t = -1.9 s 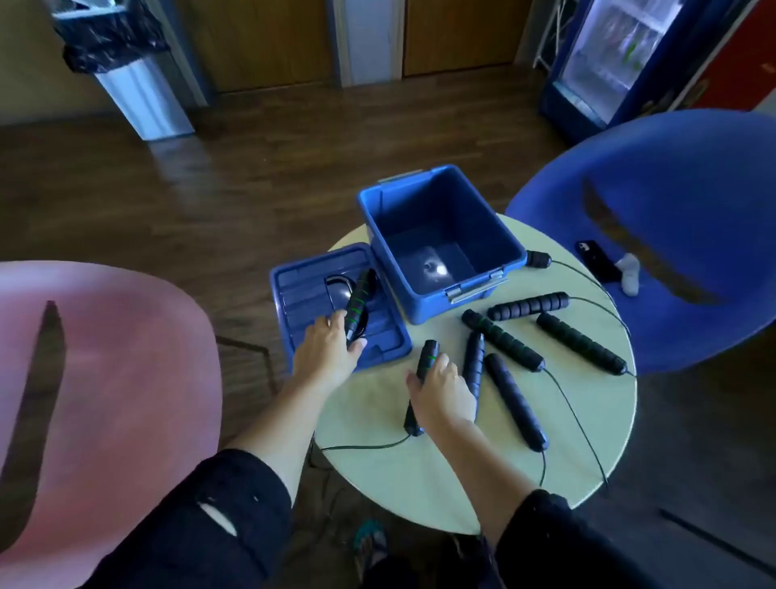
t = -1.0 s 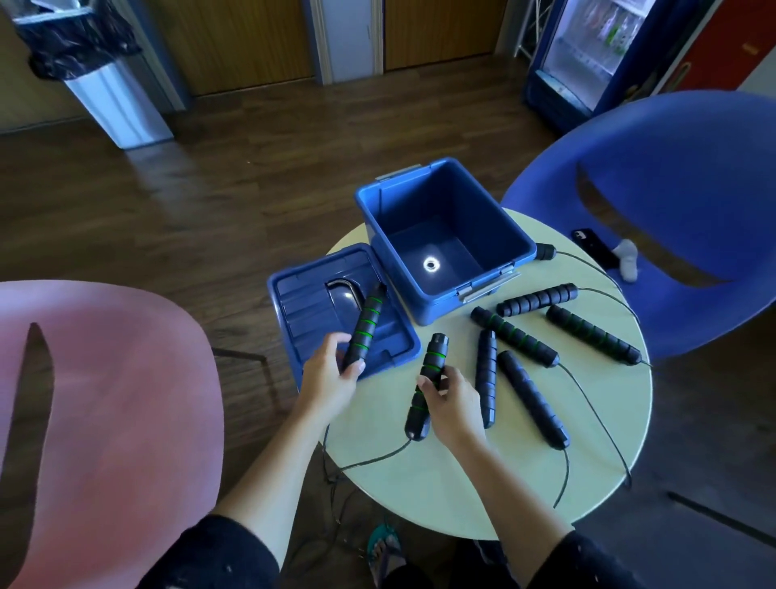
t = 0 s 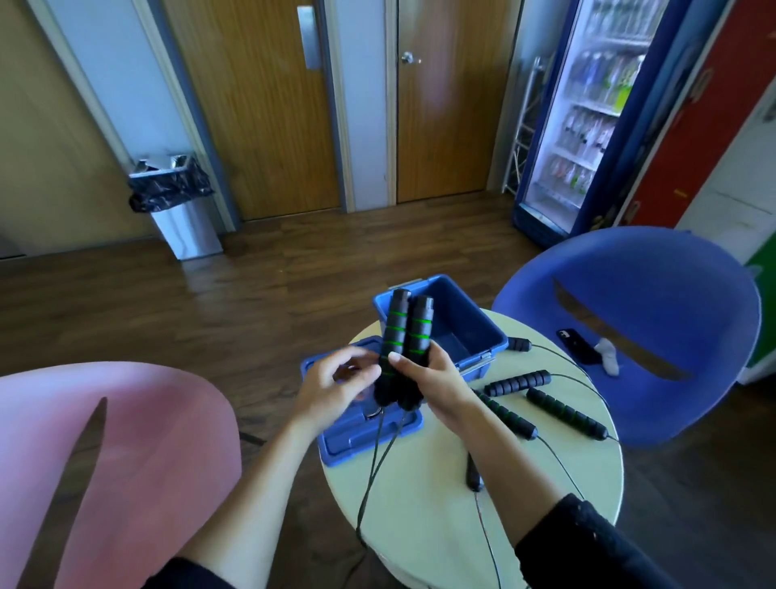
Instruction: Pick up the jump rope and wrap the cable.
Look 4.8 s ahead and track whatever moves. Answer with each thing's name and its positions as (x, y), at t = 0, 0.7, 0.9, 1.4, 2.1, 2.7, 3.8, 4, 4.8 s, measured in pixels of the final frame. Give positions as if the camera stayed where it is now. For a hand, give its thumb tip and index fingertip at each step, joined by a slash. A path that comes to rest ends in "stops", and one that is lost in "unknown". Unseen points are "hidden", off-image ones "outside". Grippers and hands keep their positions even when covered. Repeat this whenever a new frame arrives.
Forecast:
black jump rope with green-striped handles: (404, 349) (402, 261) (398, 255) (411, 263) (320, 187) (318, 175) (318, 190) (312, 188) (280, 117)
left hand: (381, 370)/(381, 357) (402, 200)/(390, 213) (390, 201)/(380, 212) (423, 330)/(404, 278) (327, 159)/(366, 183) (372, 175)/(365, 170) (376, 191)/(353, 206) (369, 232)/(331, 228) (336, 155)/(338, 131)
right hand: (388, 359)/(393, 348) (380, 315)/(406, 269) (397, 309)/(404, 277) (409, 279)/(417, 288) (350, 221)/(359, 276) (373, 270)/(383, 358) (409, 180)/(425, 229) (352, 161)/(396, 192) (321, 114)/(338, 167)

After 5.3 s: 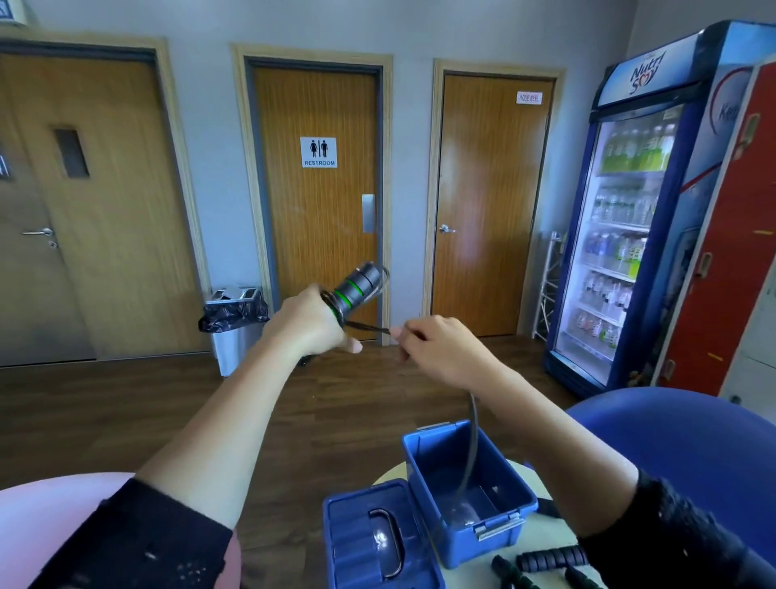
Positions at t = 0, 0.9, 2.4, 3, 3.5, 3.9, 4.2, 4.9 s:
black jump rope with green-striped handles: (339, 306) (322, 285) (351, 317) (343, 276) (301, 260) (354, 298) (362, 308) (351, 283)
left hand: (365, 348)/(328, 306) (347, 325)/(358, 313) (360, 370)/(366, 332) (375, 315)/(375, 270) (340, 284)/(319, 267) (375, 340)/(367, 306) (379, 360)/(379, 330) (385, 312)/(393, 299)
right hand: (389, 323)/(401, 357) (359, 280)/(361, 311) (346, 263)/(367, 274) (377, 264)/(386, 304) (383, 274)/(396, 317) (342, 269)/(371, 272) (349, 254)/(369, 255) (383, 279)/(396, 323)

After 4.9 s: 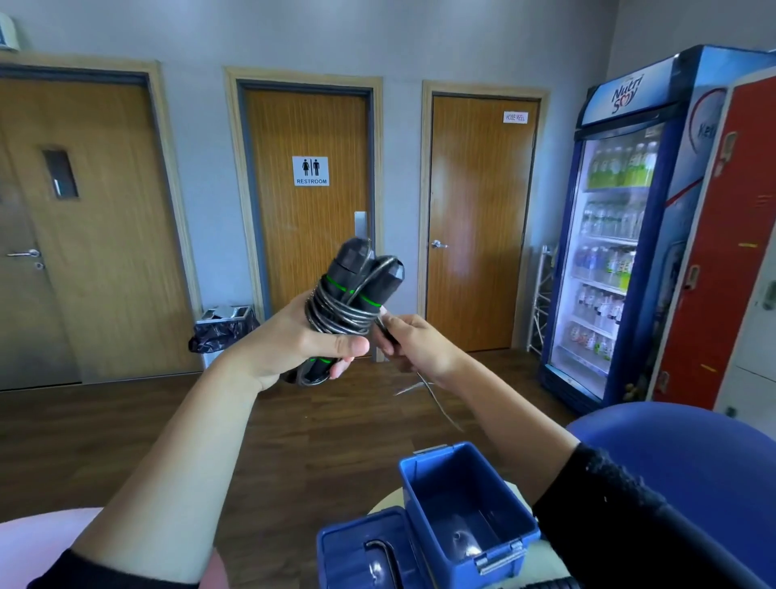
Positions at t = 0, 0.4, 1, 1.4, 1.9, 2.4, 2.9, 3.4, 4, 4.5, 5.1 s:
black jump rope with green-striped handles: (342, 311) (331, 306) (344, 343) (375, 358) (348, 332) (325, 325) (393, 345) (401, 355) (381, 377) (378, 378) (376, 385)
left hand: (377, 343)/(385, 329) (370, 337)/(348, 309) (373, 390)/(340, 320) (410, 408)/(397, 379) (387, 348)/(386, 333) (376, 356)/(329, 318) (443, 371)/(389, 339) (435, 377)/(431, 346) (409, 363)/(406, 385) (393, 355)/(404, 390) (383, 353)/(408, 380)
right hand: (376, 305)/(389, 351) (374, 326)/(381, 371) (366, 334)/(367, 339) (349, 316)/(373, 317) (386, 323)/(394, 359) (378, 362)/(385, 377) (369, 344)/(377, 332) (377, 324)/(393, 327) (418, 318)/(410, 333) (417, 334)/(404, 323) (401, 350)/(408, 322)

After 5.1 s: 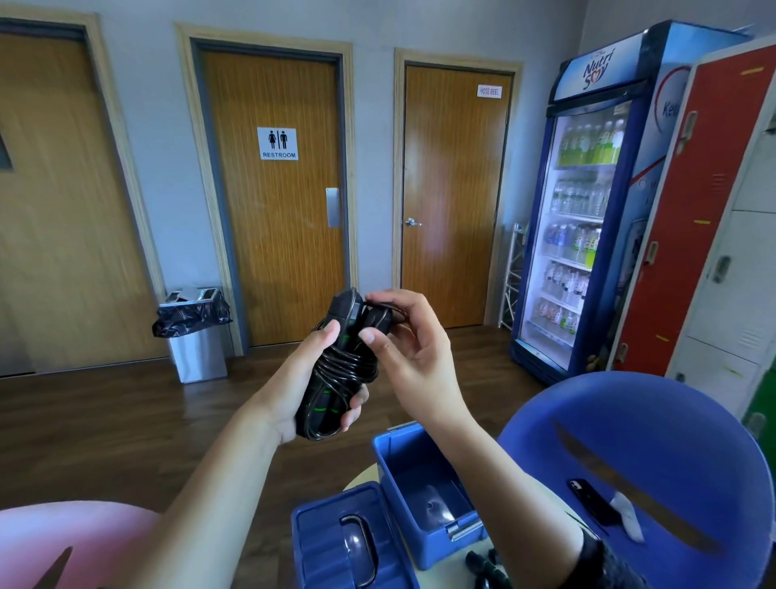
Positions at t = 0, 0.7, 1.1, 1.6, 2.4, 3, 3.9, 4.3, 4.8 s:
black jump rope with green-striped handles: (341, 364) (343, 381) (342, 380) (336, 369) (332, 375) (349, 370) (356, 344) (353, 333) (348, 328)
left hand: (347, 331)/(376, 358) (344, 339)/(388, 381) (343, 333)/(388, 379) (342, 326)/(375, 370) (341, 329)/(379, 359) (374, 341)/(374, 376) (342, 316)/(336, 302) (314, 287)/(314, 318) (313, 279)/(309, 315)
right hand: (367, 328)/(374, 298) (356, 339)/(365, 316) (357, 339)/(357, 321) (383, 326)/(385, 299) (360, 350)/(364, 362) (392, 292)/(377, 312) (391, 306)/(399, 316) (407, 269)/(392, 314) (395, 274)/(393, 305)

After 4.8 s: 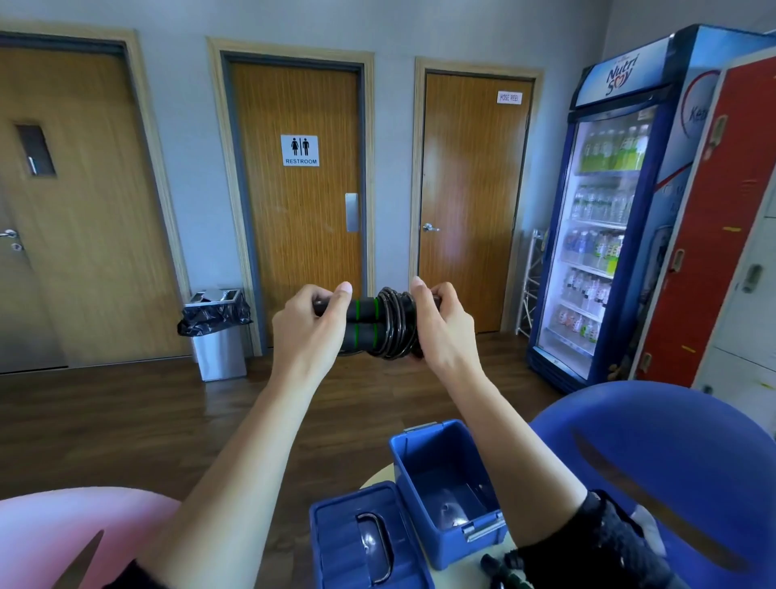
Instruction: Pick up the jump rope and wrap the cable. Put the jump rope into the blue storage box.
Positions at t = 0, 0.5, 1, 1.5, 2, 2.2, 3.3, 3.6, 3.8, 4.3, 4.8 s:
black jump rope with green-striped handles: (376, 324) (381, 322) (415, 336) (453, 393) (444, 477) (437, 493) (429, 500) stops
black jump rope with blue-striped handles: (506, 585) (506, 585) (506, 585) (506, 585) (506, 585) (506, 585) (506, 585) (506, 585) (506, 585) (506, 585) outside
left hand: (342, 279)/(338, 313) (353, 277)/(343, 306) (368, 312)/(374, 335) (426, 389)/(429, 399) (409, 467)/(396, 452) (411, 478)/(398, 458) (412, 478)/(397, 458) (413, 483)/(397, 464) (420, 484)/(408, 469) outside outside
right hand: (419, 275)/(417, 305) (429, 274)/(423, 302) (451, 297)/(454, 320) (454, 382)/(465, 383) (441, 463)/(446, 453) (433, 479)/(437, 466) (421, 487)/(431, 471) (428, 486)/(439, 469) (442, 478)/(451, 464) outside outside

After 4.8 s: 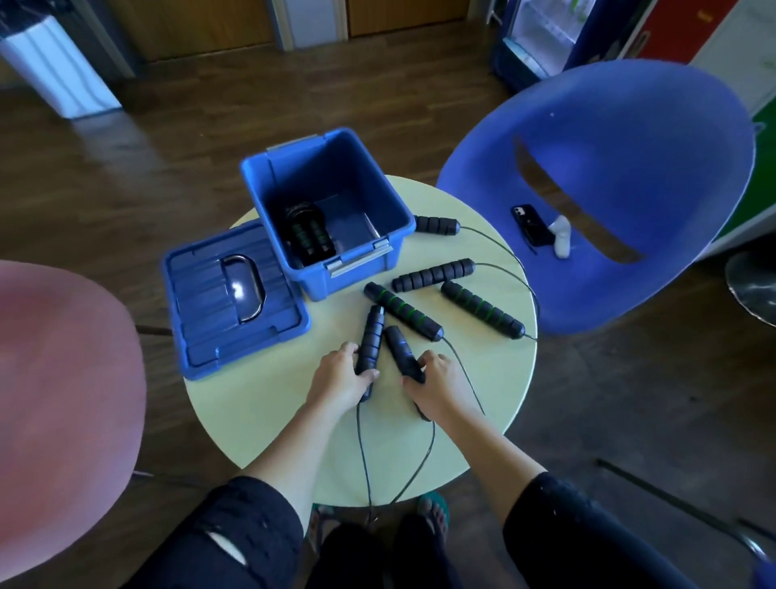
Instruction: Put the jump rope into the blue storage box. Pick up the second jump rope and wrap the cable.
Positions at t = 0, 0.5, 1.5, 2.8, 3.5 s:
black jump rope with blue-striped handles: (389, 362) (379, 364) (16, 51) hidden hidden
left hand: (375, 370)/(355, 349) (371, 385)/(368, 359) outside unknown
right hand: (404, 374)/(422, 364) (383, 352)/(374, 365) (11, 144)/(89, 42) unknown

